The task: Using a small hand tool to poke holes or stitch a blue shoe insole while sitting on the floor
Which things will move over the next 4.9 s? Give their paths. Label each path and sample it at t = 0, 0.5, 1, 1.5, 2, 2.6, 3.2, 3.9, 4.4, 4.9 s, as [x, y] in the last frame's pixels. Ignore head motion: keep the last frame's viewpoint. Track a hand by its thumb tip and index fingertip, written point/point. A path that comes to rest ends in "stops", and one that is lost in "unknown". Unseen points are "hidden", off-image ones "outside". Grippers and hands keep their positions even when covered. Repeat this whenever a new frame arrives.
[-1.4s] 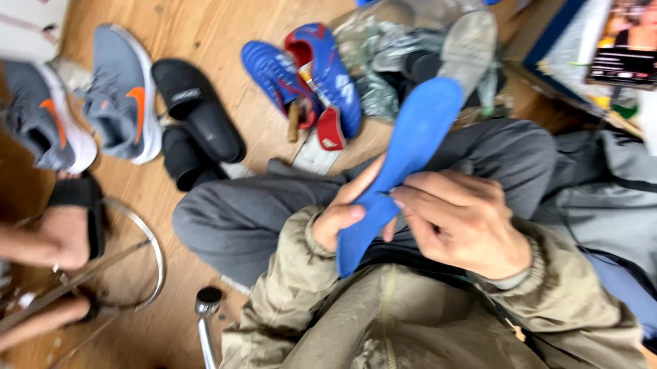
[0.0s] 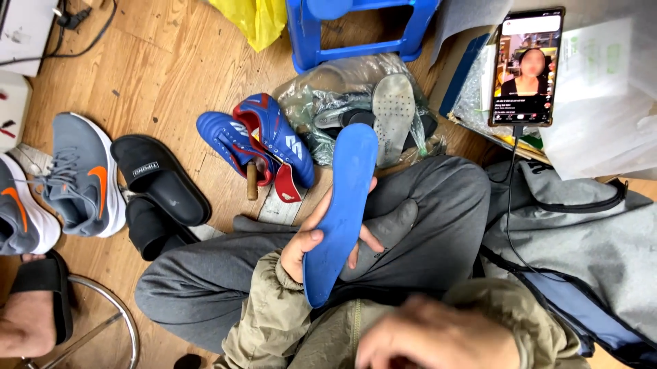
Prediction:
blue shoe insole: [343, 213] [342, 215] [341, 222] [346, 212] [345, 211] [365, 217] [376, 223] [376, 227] [381, 227] [374, 226]
left hand: [317, 237]/[353, 172] [319, 236]/[353, 171] [320, 237]/[350, 176] [321, 246]/[347, 180] [339, 246]/[344, 182] [344, 245]/[360, 187] [366, 250]/[382, 193] [361, 243]/[384, 195] [365, 242]/[388, 196] [360, 242]/[382, 195]

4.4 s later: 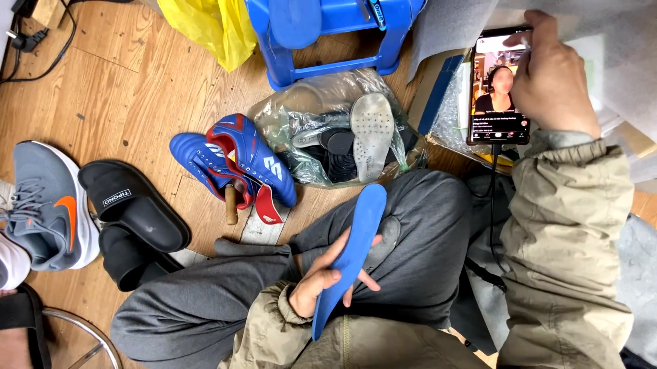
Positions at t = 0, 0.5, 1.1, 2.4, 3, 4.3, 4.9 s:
blue shoe insole: [353, 258] [347, 258] [321, 253] [343, 267] [347, 275] [370, 260] [369, 260]
small metal hand tool with wooden handle: hidden [569, 190] [391, 335] [396, 223] [400, 213] [503, 46] [506, 46]
left hand: [337, 278]/[359, 223] [332, 279]/[354, 222] [306, 275]/[333, 215] [316, 300]/[351, 218] [324, 311]/[364, 222] [360, 268]/[383, 222] [356, 269]/[382, 223]
right hand: [536, 60]/[534, 17] [565, 136]/[569, 111] [392, 349]/[366, 332] [400, 233]/[392, 239] [414, 223]/[407, 228] [489, 68]/[551, 34] [490, 68]/[566, 22]

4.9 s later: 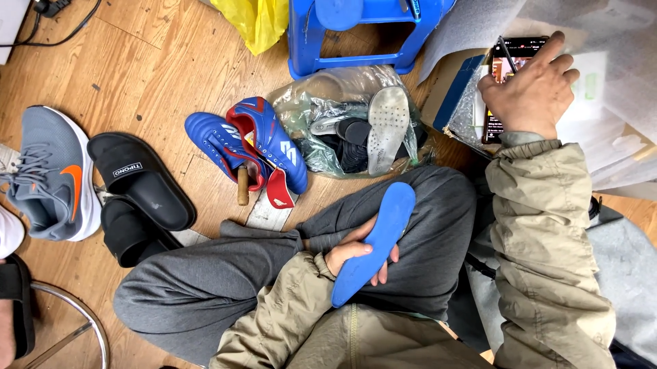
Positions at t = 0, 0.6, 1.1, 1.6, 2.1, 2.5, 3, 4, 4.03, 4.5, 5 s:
small metal hand tool with wooden handle: [509, 57] [509, 53] [507, 59] [529, 103] [572, 81] [554, 63] [531, 96] [541, 102] [541, 102] [533, 105] [558, 107]
right hand: [494, 77]/[562, 39] [499, 75]/[557, 40] [491, 79]/[558, 38] [514, 144]/[553, 59] [539, 96]/[578, 64] [537, 90]/[559, 58] [543, 113]/[536, 67] [550, 121]/[553, 66] [550, 119]/[551, 66] [545, 121]/[549, 72] [556, 122]/[561, 71]

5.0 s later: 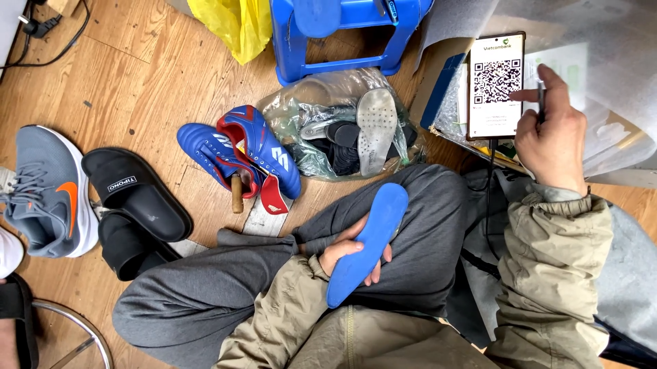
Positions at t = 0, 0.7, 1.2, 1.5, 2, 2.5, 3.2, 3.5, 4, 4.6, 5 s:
small metal hand tool with wooden handle: [541, 103] [533, 80] [517, 84] [529, 81] [528, 98] [537, 95] [548, 126] [524, 119] [543, 99] [536, 74] [527, 134]
right hand: [540, 117]/[542, 67] [540, 103]/[541, 44] [528, 103]/[522, 50] [539, 104]/[540, 49] [537, 121]/[539, 64] [533, 120]/[541, 62] [541, 139]/[552, 90] [533, 133]/[534, 82] [541, 118]/[559, 63] [540, 94]/[545, 40] [531, 150]/[530, 97]

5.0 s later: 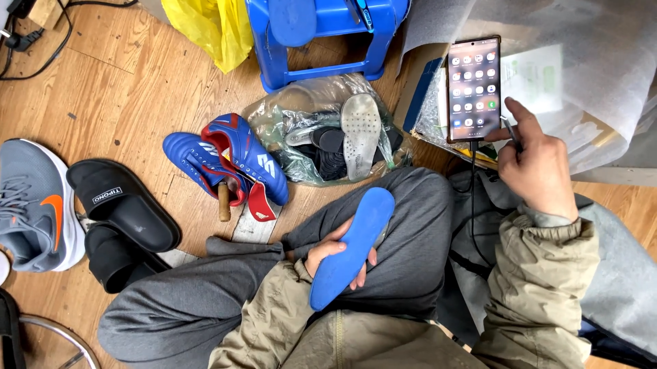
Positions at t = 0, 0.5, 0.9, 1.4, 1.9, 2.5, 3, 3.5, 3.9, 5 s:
blue shoe insole: [355, 248] [354, 249] [355, 246] [341, 260] [352, 257] [365, 246] [368, 254] [369, 257] [378, 264] [377, 267]
small metal hand tool with wooden handle: [512, 135] [530, 98] [405, 208] [364, 238] [378, 228] [382, 235] [402, 209] [454, 163] [488, 131] [522, 112]
left hand: [343, 246]/[367, 213] [341, 248]/[366, 214] [335, 256]/[362, 199] [320, 274]/[346, 208] [331, 273]/[359, 210] [348, 261]/[378, 201] [351, 270]/[381, 206] [356, 265]/[380, 208] [368, 265]/[399, 243] [368, 263]/[399, 245]
right hand: [517, 151]/[513, 98] [510, 114]/[518, 90] [411, 214]/[402, 200] [389, 248]/[374, 244] [397, 243]/[381, 233] [409, 236]/[396, 228] [424, 213]/[410, 207] [477, 173]/[467, 175] [499, 140]/[497, 137] [530, 129]/[529, 121]

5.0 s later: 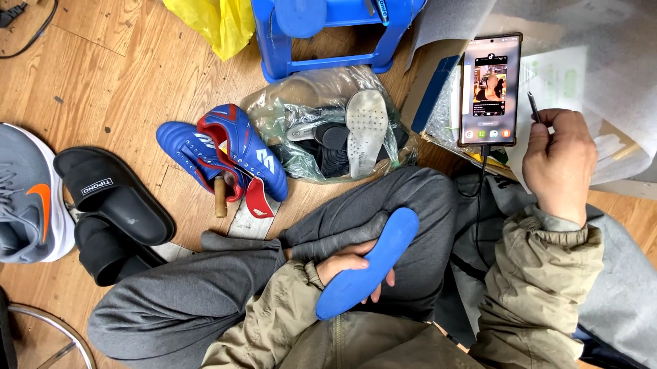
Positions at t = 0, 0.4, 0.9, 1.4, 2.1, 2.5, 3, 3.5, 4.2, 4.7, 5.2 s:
blue shoe insole: [374, 266] [375, 266] [375, 267] [376, 267] [370, 253] [347, 266] [331, 281] [316, 295] [332, 309] [347, 305] [326, 308]
small metal hand tool with wooden handle: [535, 110] [548, 94] [561, 91] [516, 92] [408, 227] [367, 232] [337, 246] [331, 256] [341, 285] [366, 301] [325, 283]
left hand: [364, 264]/[396, 244] [365, 264]/[396, 243] [365, 265]/[397, 242] [365, 266]/[397, 243] [370, 298]/[388, 215] [350, 273]/[359, 223] [337, 281]/[338, 215] [271, 280]/[317, 211] [276, 288]/[341, 236] [298, 287]/[351, 239] [282, 299]/[340, 246]
right hand: [542, 129]/[541, 120] [546, 113]/[554, 104] [560, 113]/[557, 101] [526, 103]/[518, 98] [425, 236]/[419, 228] [385, 239]/[380, 233] [353, 256]/[347, 249] [342, 263]/[340, 258] [350, 291]/[340, 283] [376, 309]/[364, 300] [336, 296]/[329, 289]

